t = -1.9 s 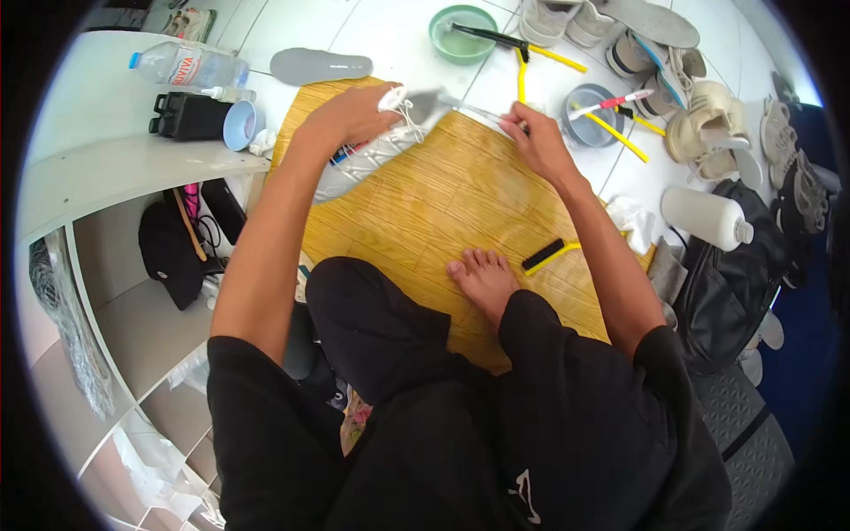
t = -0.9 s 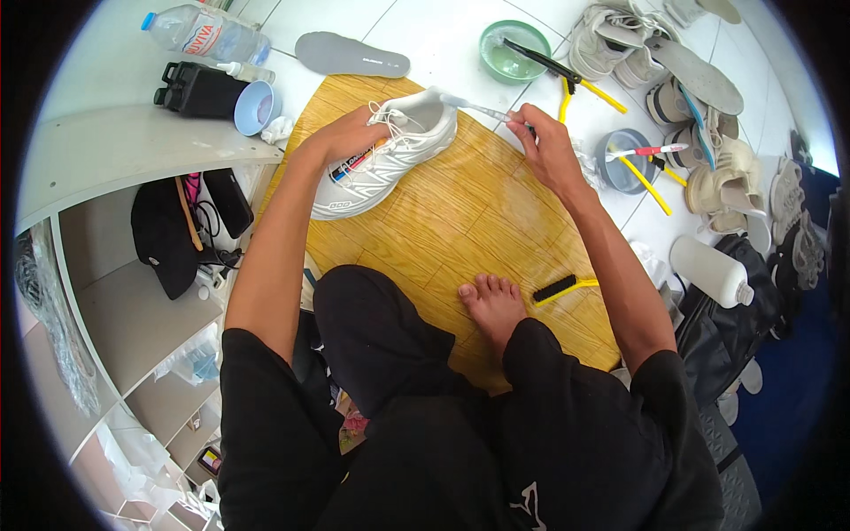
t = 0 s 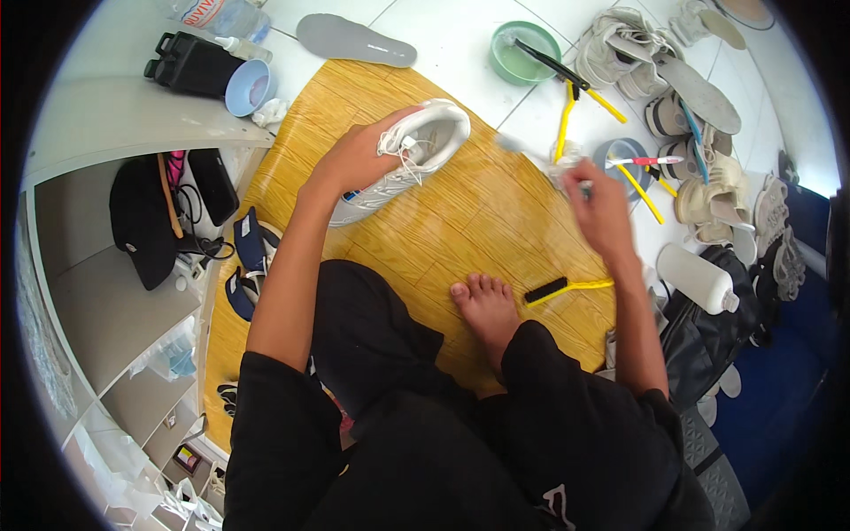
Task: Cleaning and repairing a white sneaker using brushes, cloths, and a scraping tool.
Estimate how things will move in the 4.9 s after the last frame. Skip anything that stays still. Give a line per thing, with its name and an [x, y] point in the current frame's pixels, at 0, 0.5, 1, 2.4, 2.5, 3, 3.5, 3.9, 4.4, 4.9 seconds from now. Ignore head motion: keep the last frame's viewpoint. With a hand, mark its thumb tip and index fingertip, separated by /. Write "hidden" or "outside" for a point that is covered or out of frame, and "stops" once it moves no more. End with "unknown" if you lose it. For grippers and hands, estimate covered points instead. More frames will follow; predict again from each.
clear toothbrush with teal grip: [545, 165] hidden hidden [492, 173] [491, 169] hidden hidden hidden [612, 221] [470, 195]
left hand: [408, 153]/[419, 108] [420, 176]/[425, 126] [422, 177]/[430, 124] [423, 180]/[442, 128] [423, 177]/[441, 127] [420, 168]/[437, 123] [421, 168]/[435, 121] [412, 182]/[429, 128] [422, 184]/[438, 129] [414, 183]/[440, 128]
right hand: [566, 182]/[572, 183] [644, 205]/[648, 206] [498, 160]/[500, 153] [500, 187]/[501, 182] [503, 177]/[504, 174] [478, 198]/[475, 189] [483, 188]/[483, 184] [633, 208]/[637, 208] [612, 217]/[618, 216] [495, 186]/[501, 189]

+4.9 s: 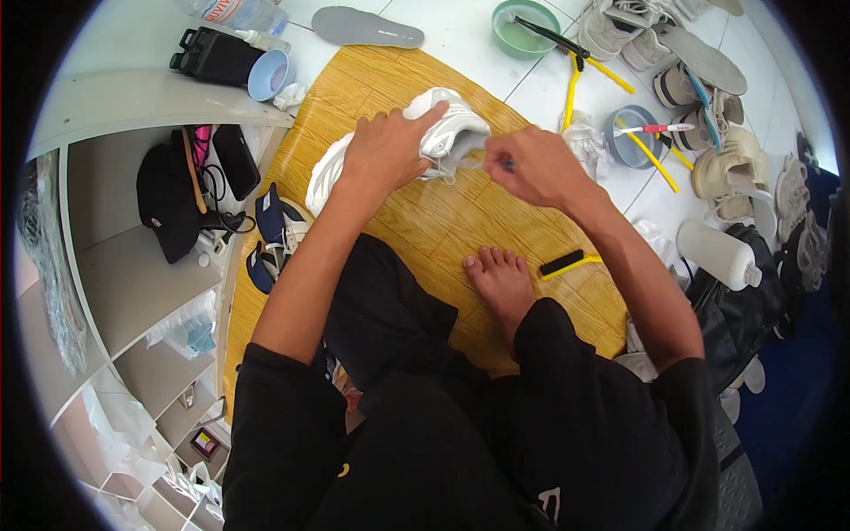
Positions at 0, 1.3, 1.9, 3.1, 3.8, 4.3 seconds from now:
clear toothbrush with teal grip: [475, 163] [467, 160] [471, 188] hidden [471, 187] [456, 209]
left hand: [422, 156]/[444, 102] [416, 162]/[436, 106] [418, 161]/[439, 107] [412, 163]/[428, 108] [408, 192]/[434, 129] [400, 188]/[429, 126]
right hand: [499, 154]/[506, 157] [479, 167]/[480, 164] [488, 199]/[496, 199] [654, 175]/[663, 184] [482, 186]/[496, 188] [478, 221]/[491, 225]

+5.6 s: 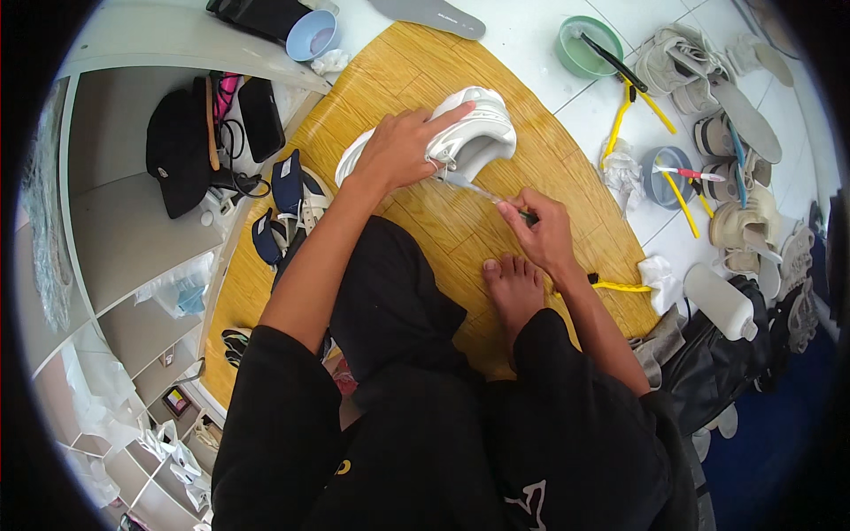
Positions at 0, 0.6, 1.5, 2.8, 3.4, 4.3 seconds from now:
white Salomon sneaker: [432, 139] [430, 134] [429, 141] [444, 154] [445, 143] [450, 169]
clear toothbrush with teal grip: [486, 194] [484, 184] [509, 162] [507, 185] [539, 181] [650, 200]
left hand: [439, 158]/[473, 107] [440, 149]/[463, 97] [435, 144]/[462, 96] [470, 167]/[491, 108] [482, 149]/[517, 117] [459, 150]/[462, 143]
right hand: [504, 208]/[516, 210] [503, 196]/[511, 201] [526, 179]/[540, 194] [521, 196]/[542, 203] [546, 184]/[562, 190] [656, 222]/[661, 239]

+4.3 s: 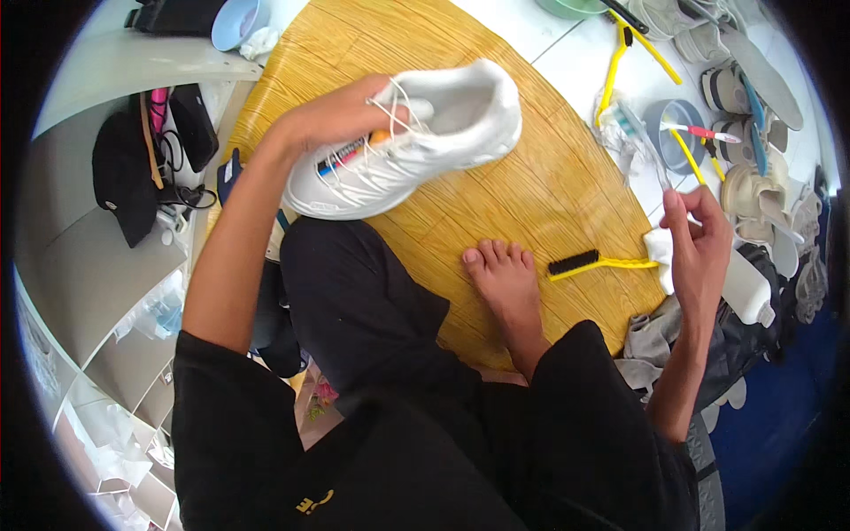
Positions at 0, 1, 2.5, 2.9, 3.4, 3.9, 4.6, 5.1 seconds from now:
white Salomon sneaker: [405, 143] [477, 192] [508, 289] [508, 259] [537, 276] [535, 307] [534, 331] [538, 331]
clear toothbrush with teal grip: [659, 166] [655, 183] [649, 172] [683, 192] [660, 195] stops
yellow-handled brush: [688, 157] [688, 157] [688, 157] [688, 157] [688, 157] [701, 170] [551, 225] [565, 192]
left hand: [412, 119]/[418, 110] [501, 182]/[520, 132] [531, 269]/[531, 257] [543, 240]/[542, 230] [579, 252]/[578, 251] [581, 261]/[582, 277] [576, 293]/[578, 278] [583, 287]/[581, 277]
right hand: [667, 194]/[672, 213] [666, 208]/[670, 229] [667, 211]/[668, 231] [693, 216]/[696, 222] [709, 181]/[715, 182] [727, 195]/[726, 193] [626, 190]/[664, 200] [637, 165]/[662, 176]

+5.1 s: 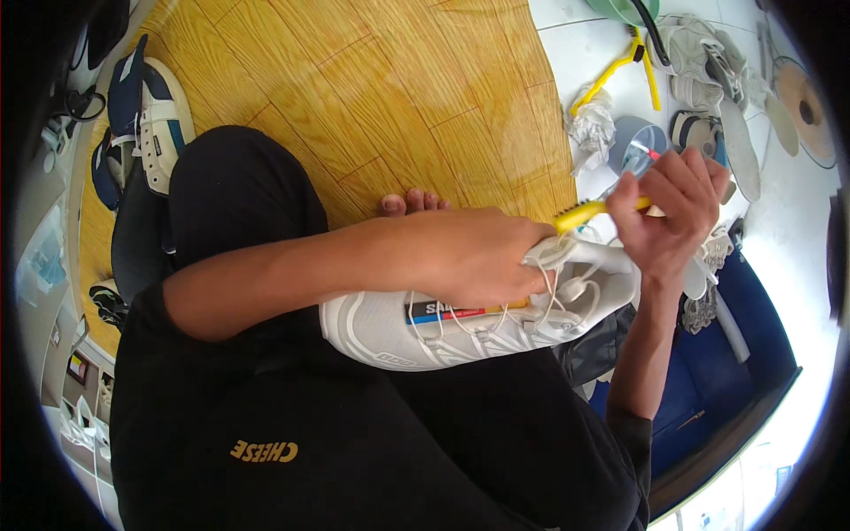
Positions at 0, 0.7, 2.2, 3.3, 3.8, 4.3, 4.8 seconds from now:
white Salomon sneaker: [478, 312] [469, 301] [511, 227] [442, 76] stops
yellow-handled brush: [604, 208] [596, 255] [690, 174] [639, 184] hidden hidden hidden
left hand: [547, 283]/[532, 264] [552, 278]/[533, 251] [534, 240]/[572, 172] [156, 176]/[133, 178] [63, 331]/[67, 323] unknown
right hand: [628, 182]/[647, 202] [628, 200]/[648, 226] [685, 160]/[683, 189] [627, 180]/[638, 172] [436, 133]/[462, 119] unknown

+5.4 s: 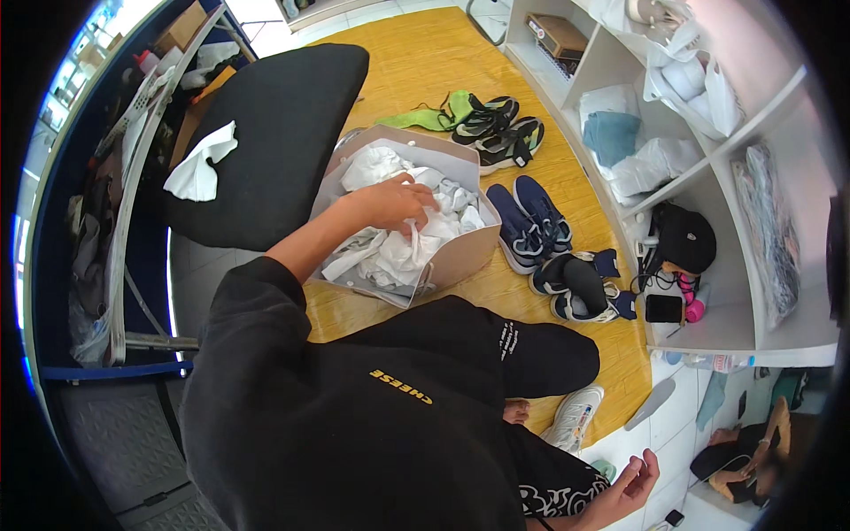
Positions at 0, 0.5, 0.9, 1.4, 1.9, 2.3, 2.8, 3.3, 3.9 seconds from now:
white cloth: [417, 239] [453, 215] [575, 216] [688, 462] [677, 461] [689, 443] [565, 509] [560, 462] [584, 456]
left hand: [411, 228]/[427, 215] [433, 227]/[428, 218] [421, 129]/[417, 125] [708, 380]/[710, 370] [700, 391]/[698, 386] [714, 373]/[715, 369] [604, 382]/[602, 385] [597, 395]/[592, 399] [592, 382]/[579, 396]
right hand: [639, 461]/[647, 455] [631, 460]/[637, 454] [637, 473]/[644, 470] [662, 453]/[673, 442] [656, 420]/[676, 421] [683, 463]/[694, 477] [568, 501]/[572, 512] [522, 456]/[534, 452] [542, 435]/[546, 444]

